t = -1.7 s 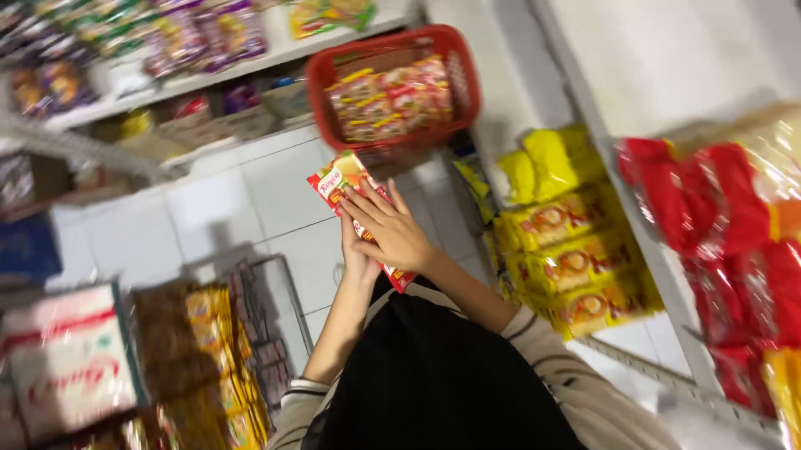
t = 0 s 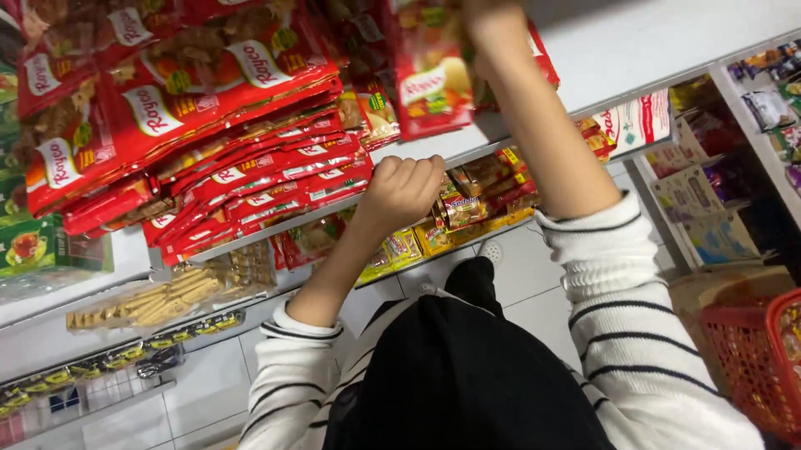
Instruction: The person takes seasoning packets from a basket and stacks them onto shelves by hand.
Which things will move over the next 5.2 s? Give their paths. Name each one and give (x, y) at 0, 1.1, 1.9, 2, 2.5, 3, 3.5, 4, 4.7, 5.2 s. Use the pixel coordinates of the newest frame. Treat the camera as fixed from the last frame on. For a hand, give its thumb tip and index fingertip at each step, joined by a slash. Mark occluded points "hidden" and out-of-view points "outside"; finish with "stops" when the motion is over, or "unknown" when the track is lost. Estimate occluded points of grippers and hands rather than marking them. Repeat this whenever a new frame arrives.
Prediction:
red Royco seasoning packet strip: (429, 60) (341, 70) stops
left hand: (437, 171)/(431, 163) (579, 143)/(571, 80) outside outside outside outside outside outside outside outside
right hand: outside (582, 135)/(591, 82) outside outside outside outside outside outside outside outside

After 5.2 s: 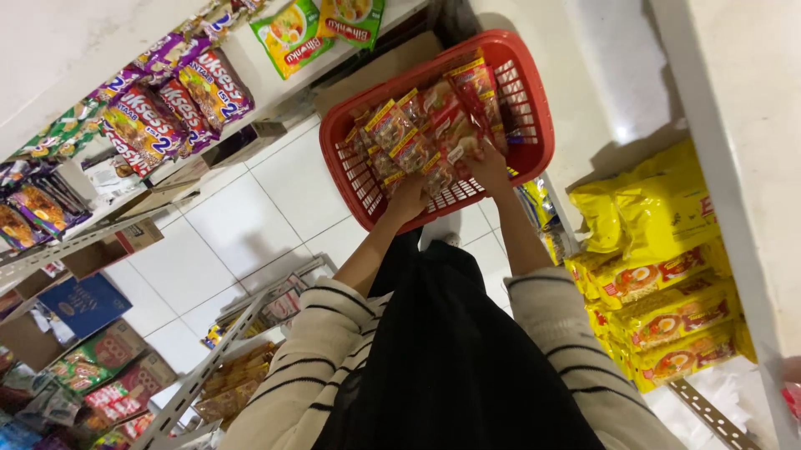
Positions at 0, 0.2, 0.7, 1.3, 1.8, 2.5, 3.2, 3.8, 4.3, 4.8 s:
red Royco seasoning packet strip: (456, 127) (456, 145) (506, 237) (445, 390) outside outside outside outside outside outside
left hand: (426, 196)/(426, 188) (430, 175)/(436, 169) (464, 176)/(411, 135) (363, 372)/(380, 335) outside outside outside outside outside outside
right hand: (463, 157)/(470, 145) (462, 159)/(464, 137) (570, 312)/(565, 265) (521, 401)/(504, 370) outside outside outside outside outside outside

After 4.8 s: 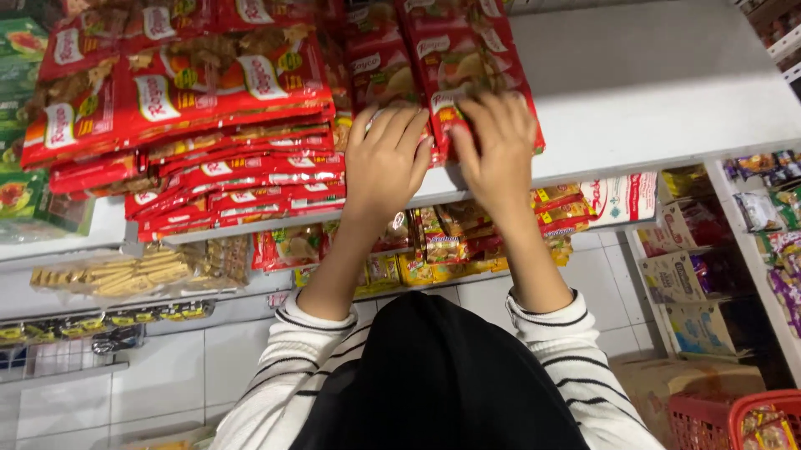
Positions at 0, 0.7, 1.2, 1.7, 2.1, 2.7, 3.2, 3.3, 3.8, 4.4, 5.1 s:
yellow-edged Sedaap seasoning packet strip: outside outside outside outside outside outside outside outside outside outside (691, 410)
left hand: (427, 138)/(421, 112) (444, 352)/(456, 320) outside outside outside outside outside outside outside outside (667, 429)/(655, 373)
right hand: (457, 126)/(466, 99) (467, 345)/(484, 313) outside outside outside outside outside outside outside outside outside

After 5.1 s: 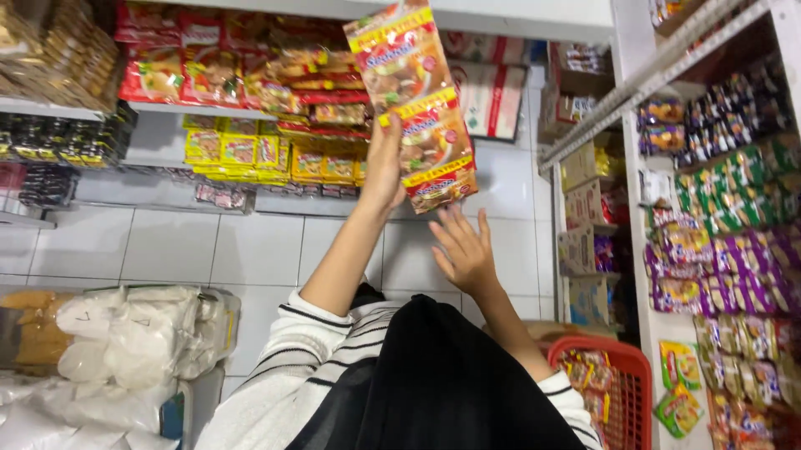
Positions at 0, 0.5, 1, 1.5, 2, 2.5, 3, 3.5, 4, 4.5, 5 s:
yellow-edged Sedaap seasoning packet strip: (416, 110) (392, 10) outside outside (441, 5) stops
yellow-edged Sedaap seasoning packet strip: hidden hidden hidden hidden hidden hidden hidden (691, 379) (679, 365) (699, 356) (754, 301)
left hand: (394, 115)/(404, 99) outside outside (330, 2)/outside (323, 40)/(320, 11) (541, 180)/(558, 173) (652, 306)/(681, 284) (655, 338)/(668, 337) (650, 360)/(636, 344) (704, 327)/(683, 340) (716, 266)/(735, 284)
right hand: (433, 245)/(437, 221) (386, 57)/(366, 16) (351, 51)/(353, 6) (353, 16)/outside (358, 61)/(350, 37) (597, 174)/(585, 145) (696, 299)/(658, 264) (651, 359)/(680, 365) (654, 368)/(642, 377) (685, 373)/(669, 369) (672, 306)/(706, 279)

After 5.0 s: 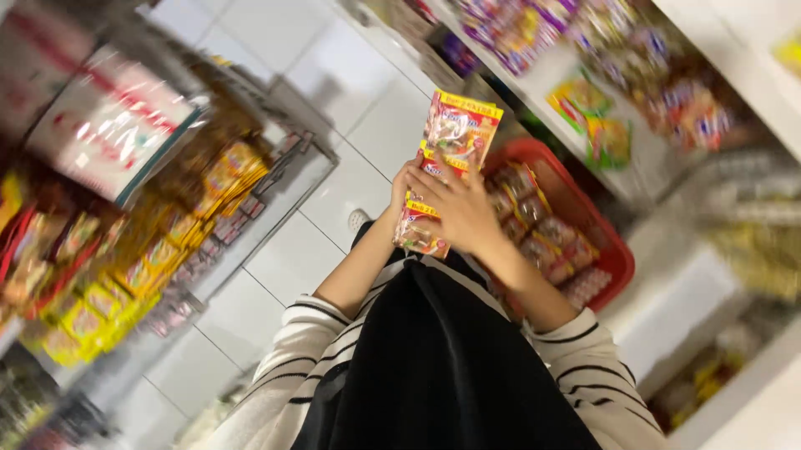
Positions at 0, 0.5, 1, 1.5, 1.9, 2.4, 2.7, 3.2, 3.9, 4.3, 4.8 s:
yellow-edged Sedaap seasoning packet strip: (444, 172) (283, 230) (32, 243) outside outside outside stops
yellow-edged Sedaap seasoning packet strip: (523, 183) (523, 183) (523, 183) (523, 183) (523, 183) (523, 183) (523, 183) (523, 183) (519, 186) (525, 191) (481, 195)
left hand: (417, 153)/(452, 148) (270, 222)/(292, 201) (90, 238)/(100, 216) outside outside outside (311, 179)/(322, 160) (491, 206)/(496, 193) (505, 209)/(494, 193) (514, 211)/(510, 192) (466, 195)/(484, 192)
right hand: (408, 228)/(408, 181) (282, 253)/(265, 228) (127, 250)/(111, 190) (4, 168)/outside outside outside (362, 176)/(357, 158) (501, 232)/(508, 225) (521, 218)/(519, 222) (539, 204)/(528, 209) (501, 212)/(494, 198)

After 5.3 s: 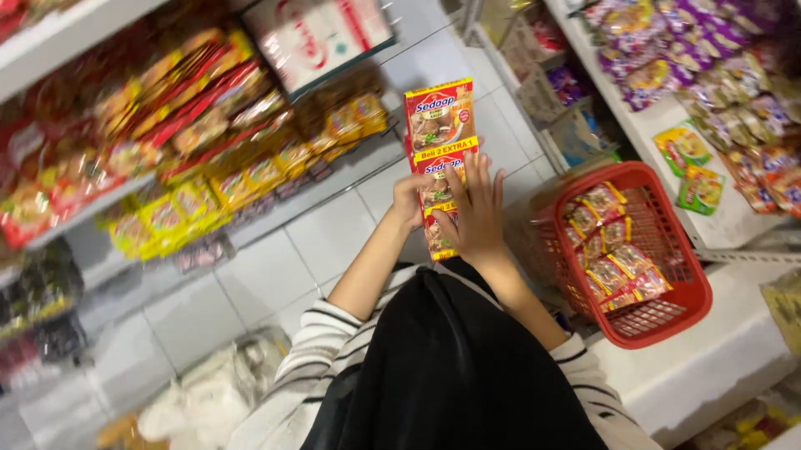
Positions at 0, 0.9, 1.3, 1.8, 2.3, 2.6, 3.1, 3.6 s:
yellow-edged Sedaap seasoning packet strip: (446, 169) (157, 163) (162, 119) outside outside outside outside outside
left hand: (429, 177)/(457, 147) (110, 154)/(174, 115) (125, 111)/(156, 76) (94, 78)/(64, 41) (89, 100)/(69, 69) (80, 101)/(45, 70) (61, 85)/(24, 43) (195, 109)/(177, 70)
right hand: (435, 214)/(452, 168) (286, 221)/(263, 187) (205, 120)/(203, 97) outside outside (114, 27)/outside (194, 67)/(175, 24) (384, 257)/(409, 237)

